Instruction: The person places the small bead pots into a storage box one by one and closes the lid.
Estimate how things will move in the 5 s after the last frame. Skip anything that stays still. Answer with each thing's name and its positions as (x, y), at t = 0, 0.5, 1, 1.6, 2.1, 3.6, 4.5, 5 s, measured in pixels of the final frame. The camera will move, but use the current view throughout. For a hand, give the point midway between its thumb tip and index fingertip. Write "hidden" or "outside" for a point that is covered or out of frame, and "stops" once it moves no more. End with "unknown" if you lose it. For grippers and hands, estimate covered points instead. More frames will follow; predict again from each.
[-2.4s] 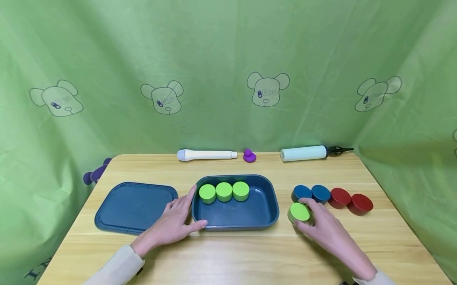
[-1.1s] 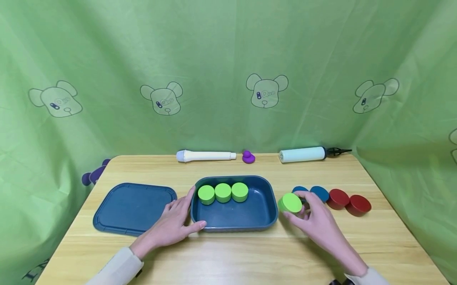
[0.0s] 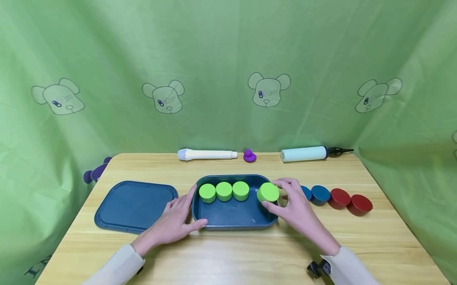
green round bead pot: (268, 193) (261, 194) stops
right hand: (277, 191) (271, 191) (268, 191) (267, 191) (267, 189) (270, 187) (291, 185) (315, 186)

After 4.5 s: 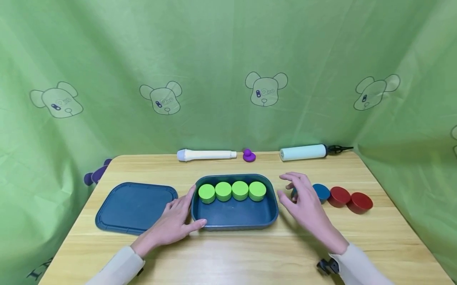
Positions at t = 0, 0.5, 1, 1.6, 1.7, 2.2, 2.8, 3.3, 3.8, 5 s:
red round bead pot: (360, 203) (360, 203) (360, 203) (360, 203) (360, 203) (359, 201) (360, 202) (360, 202) (363, 204) (348, 195)
right hand: (290, 184) (314, 185) (336, 187) (350, 189) (352, 190) (358, 196) (365, 197) (365, 199) (372, 201) (356, 193)

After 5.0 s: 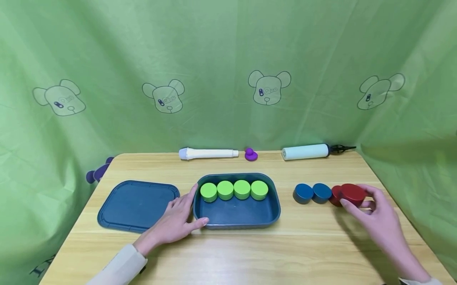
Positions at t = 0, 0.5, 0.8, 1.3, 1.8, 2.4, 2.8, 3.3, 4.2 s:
red round bead pot: (352, 195) (338, 195) (328, 194) (303, 193) (273, 197) (245, 199) (232, 204) (218, 207) (207, 208)
right hand: (359, 193) (346, 193) (337, 192) (312, 191) (283, 195) (255, 197) (242, 201) (229, 205) (224, 208)

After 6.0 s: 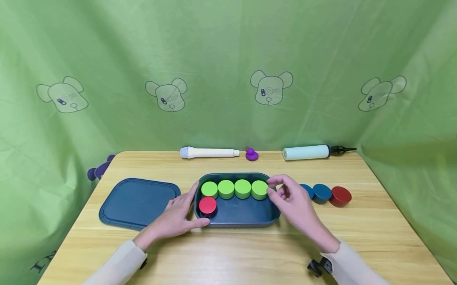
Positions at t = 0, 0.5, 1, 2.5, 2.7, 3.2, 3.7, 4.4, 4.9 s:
red round bead pot: (341, 196) (341, 196) hidden (341, 196) (341, 196) (344, 194) (344, 191) (326, 191) (315, 188)
right hand: (278, 186) (308, 185) (334, 180) (347, 193) (348, 193) (351, 192) (351, 188) (335, 188) (324, 185)

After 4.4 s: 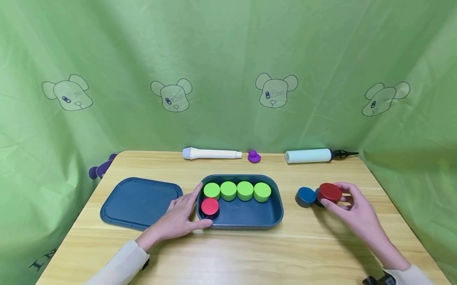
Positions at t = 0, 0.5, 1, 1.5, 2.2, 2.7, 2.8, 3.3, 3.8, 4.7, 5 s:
red round bead pot: (329, 194) (319, 191) (299, 193) (274, 198) (246, 204) (235, 209) (234, 210) (230, 208) stops
right hand: (338, 191) (327, 189) (308, 190) (283, 196) (256, 202) (245, 207) (244, 208) (243, 209) (243, 207) (267, 194) (291, 190)

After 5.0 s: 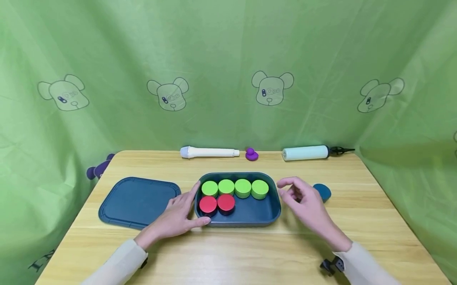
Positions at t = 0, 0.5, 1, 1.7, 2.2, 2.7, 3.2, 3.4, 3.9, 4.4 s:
blue round bead pot: (322, 192) (322, 192) (320, 193) (323, 193) (328, 192) (330, 192) (330, 191) (328, 191) (320, 190) (307, 190)
right hand: (288, 187) (324, 182) (333, 190) (333, 192) (339, 190) (341, 189) (341, 189) (339, 189) (330, 188) (317, 188)

